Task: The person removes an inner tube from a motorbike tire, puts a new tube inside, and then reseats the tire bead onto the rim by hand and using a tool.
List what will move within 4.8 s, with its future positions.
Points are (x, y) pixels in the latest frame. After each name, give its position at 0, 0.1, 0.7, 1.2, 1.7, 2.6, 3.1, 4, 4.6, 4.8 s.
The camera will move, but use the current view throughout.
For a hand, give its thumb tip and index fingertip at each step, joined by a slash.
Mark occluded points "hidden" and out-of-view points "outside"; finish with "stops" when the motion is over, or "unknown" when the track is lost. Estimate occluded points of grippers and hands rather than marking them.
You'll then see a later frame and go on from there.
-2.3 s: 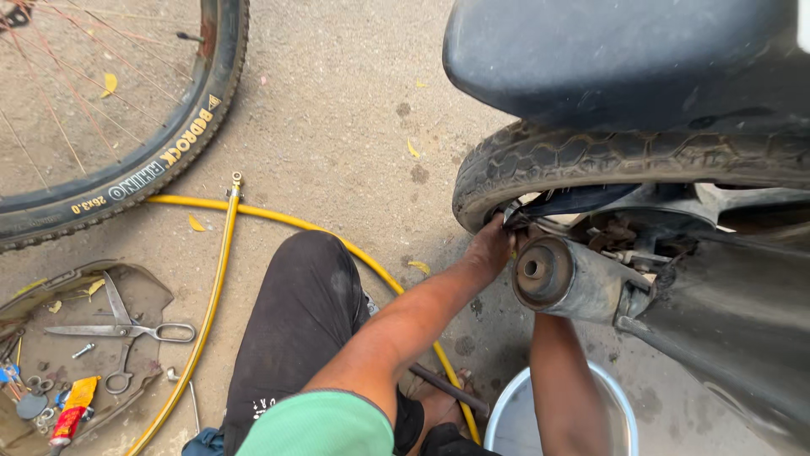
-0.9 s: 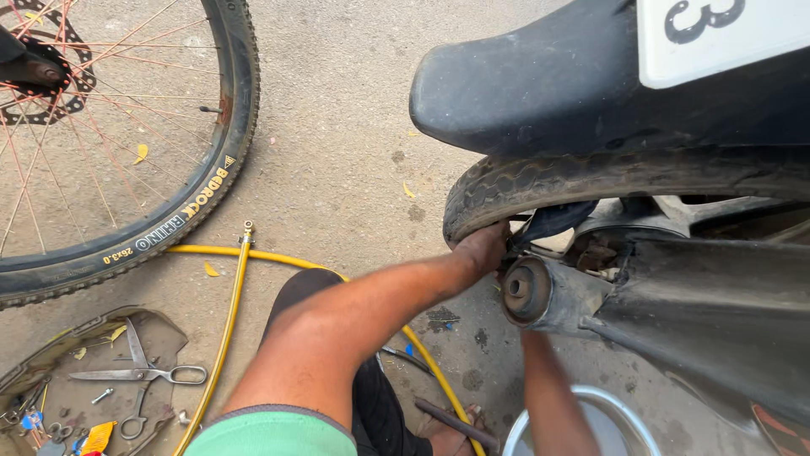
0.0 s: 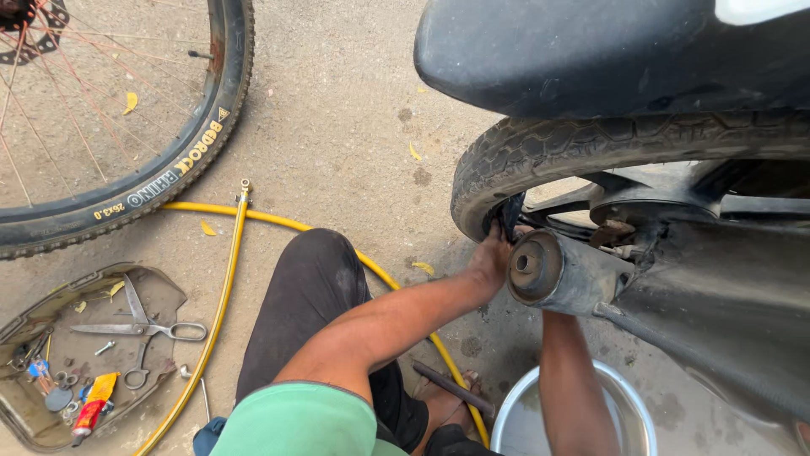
motorbike rear wheel with tire: (595, 152) (593, 162) (604, 147) (609, 144) (642, 141) (621, 158) (601, 151) (610, 159) (615, 163) (597, 161)
left hand: (506, 260)/(516, 238) (506, 268)/(510, 253) (498, 267)/(508, 248) (504, 258)/(516, 241) (416, 362)/(425, 328) (414, 270)/(413, 244) (475, 253)/(483, 230) (498, 228)/(502, 213) (507, 225)/(519, 199) (484, 224)/(505, 207)
right hand: (530, 234)/(537, 219) (536, 236)/(541, 222) (513, 184)/(510, 173) (467, 218)/(472, 198) (479, 201)/(534, 182) (527, 161)/(554, 145) (500, 225)/(531, 204) (495, 231)/(521, 209) (516, 242)/(543, 218) (497, 240)/(520, 214)

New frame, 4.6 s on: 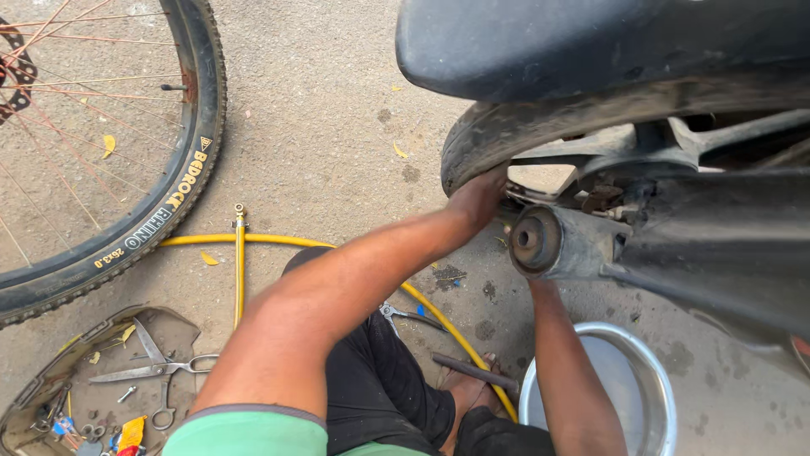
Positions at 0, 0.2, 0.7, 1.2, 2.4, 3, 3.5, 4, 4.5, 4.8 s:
motorbike rear wheel with tire: (582, 127) (565, 128) (563, 140) (563, 143) (569, 137) (567, 135) (568, 114) (565, 130) (569, 123) (568, 109)
left hand: (491, 204)/(498, 177) (470, 207)/(487, 187) (471, 200)/(483, 186) (488, 221)/(491, 210) (498, 219)/(499, 199) (477, 210)/(481, 194) (466, 204)/(483, 180) (468, 201)/(478, 186) (472, 207)/(472, 189) (470, 177)/(486, 158)
right hand: (502, 219)/(524, 191) (484, 220)/(502, 191) (479, 216)/(488, 198) (490, 219)/(494, 210) (493, 229)/(519, 214) (478, 230)/(497, 216) (476, 212)/(491, 199) (466, 206)/(482, 195) (509, 221)/(526, 210) (459, 200)/(480, 181)

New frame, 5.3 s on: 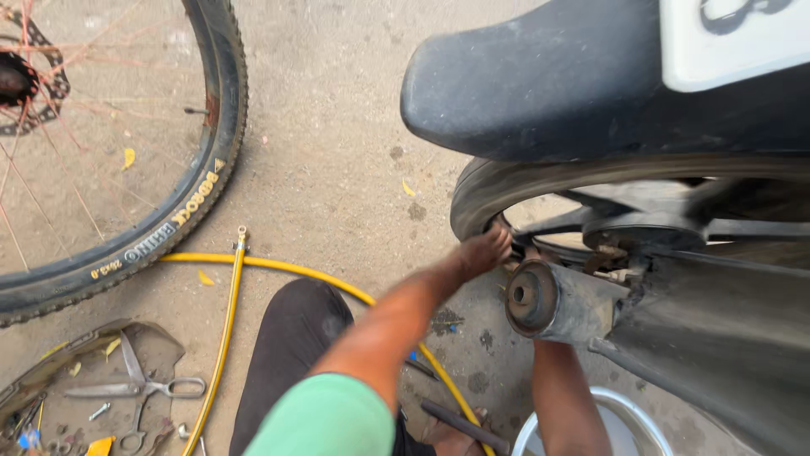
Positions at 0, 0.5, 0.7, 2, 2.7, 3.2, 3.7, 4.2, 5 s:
motorbike rear wheel with tire: (589, 180) (592, 155) (602, 154) (598, 173) (598, 167) (602, 161) (617, 167) (622, 158) (639, 167)
left hand: (498, 260)/(504, 243) (454, 240)/(444, 196) (543, 202)/(535, 115) (548, 205)/(535, 131) (559, 205)/(535, 146) (544, 196)/(523, 127) (506, 211)/(481, 146) (566, 210)/(545, 128) (550, 192)/(524, 117)
right hand: (504, 273)/(525, 260) (479, 256)/(501, 239) (452, 225)/(486, 214) (453, 236)/(499, 217) (454, 240)/(486, 218) (469, 239)/(493, 224) (471, 236)/(497, 215) (461, 217)/(493, 207) (490, 277)/(487, 281)

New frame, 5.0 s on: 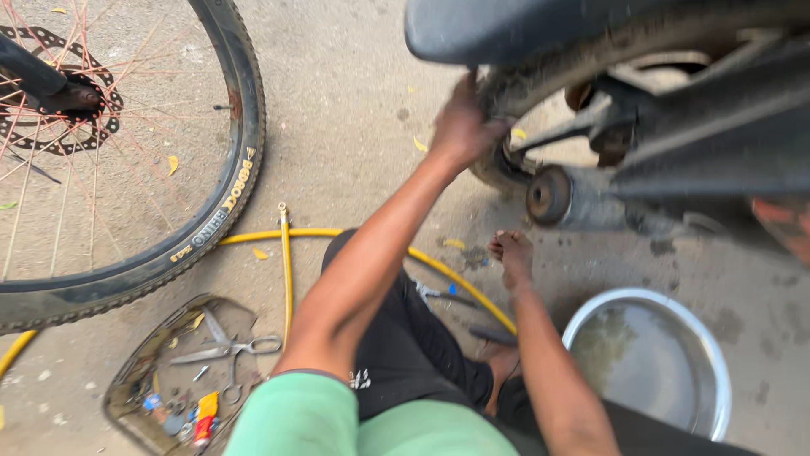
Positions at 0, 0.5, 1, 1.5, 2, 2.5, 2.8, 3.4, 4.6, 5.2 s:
motorbike rear wheel with tire: (589, 76) (523, 172) stops
metal tire lever: hidden hidden hidden hidden hidden (501, 269) (516, 262) (516, 262) (516, 262) (533, 277)
metal pliers: (438, 294) (438, 294) (438, 294) (452, 289) (471, 315) (477, 274) stops
dark flat iron bar: (492, 336) (492, 336) (492, 336) (492, 336) (492, 336) (492, 336) (492, 336) (538, 314) (543, 269) (543, 269)
left hand: (520, 117)/(484, 62) outside/(474, 433) (369, 323)/(366, 286) (321, 415)/(323, 404) (273, 412)/(263, 399) (312, 397)/(309, 382) (329, 403)/(328, 389) (319, 436)/(318, 426) (331, 392)/(331, 388) (333, 268)/(314, 246)
right hand: (502, 232)/(500, 236) (481, 270)/(483, 276) (504, 287)/(512, 284) (474, 278)/(478, 278) (483, 329)/(493, 329) (521, 257)/(528, 255) (519, 266)/(524, 265) (506, 270)/(509, 263) (428, 311)/(428, 307) (558, 287)/(556, 273)

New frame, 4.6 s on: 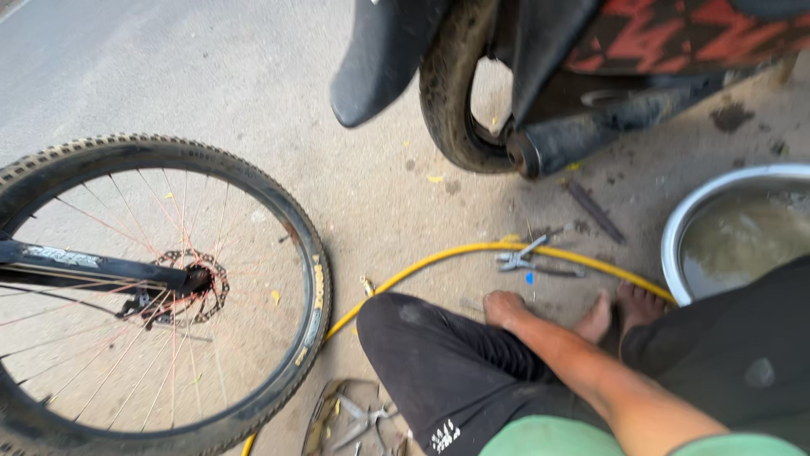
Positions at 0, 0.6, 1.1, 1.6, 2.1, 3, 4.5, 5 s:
motorbike rear wheel with tire: (468, 95) (468, 95) (475, 27) (502, 66) (520, 86) (540, 87) (540, 86) (510, 73)
metal tire lever: (529, 248) (545, 238) (487, 157) (491, 144) (514, 161) (502, 157) hidden hidden
left hand: (427, 418)/(428, 416) (363, 302)/(344, 291) (460, 88)/(430, 59) (458, 136)/(418, 111) (495, 190)/(489, 174) (526, 183)/(520, 178) (540, 167)/(530, 150) (478, 199)/(473, 189)
right hand: (493, 313)/(492, 309) (576, 237)/(572, 225) (475, 176)/(470, 164) (483, 163)/(476, 151) (540, 169)/(529, 161) (537, 180)/(527, 172) (548, 183)/(539, 176) (509, 170)/(501, 162)

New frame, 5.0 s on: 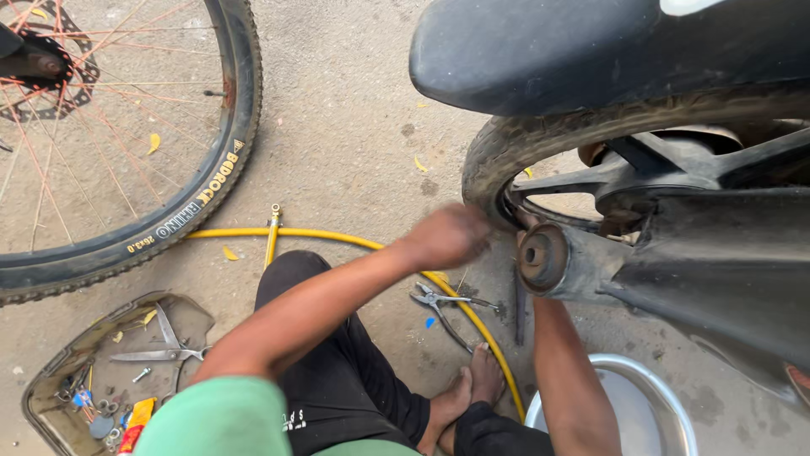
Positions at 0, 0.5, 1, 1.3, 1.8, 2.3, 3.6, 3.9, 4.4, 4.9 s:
motorbike rear wheel with tire: (595, 139) (597, 147) (614, 141) (619, 159) (604, 129) (603, 140) (591, 143) stops
metal tire lever: hidden hidden hidden (510, 242) (505, 253) (515, 231) (510, 222) (516, 218) (510, 224) (513, 246)
left hand: (482, 246)/(484, 232) (516, 175)/(494, 115) (516, 174)/(477, 108) (592, 177)/(584, 108) (498, 179)/(472, 115) (583, 163)/(574, 86) (534, 160)/(504, 107) (532, 165)/(504, 114) (509, 166)/(486, 113) (479, 209)/(447, 158)
right hand: (521, 227)/(518, 213) (517, 241)/(517, 224) (513, 259)/(519, 250) (495, 259)/(494, 254) (495, 267)/(493, 260) (507, 247)/(512, 225) (505, 236)/(504, 213) (511, 232)/(509, 211) (513, 234)/(510, 221) (506, 253)/(507, 253)

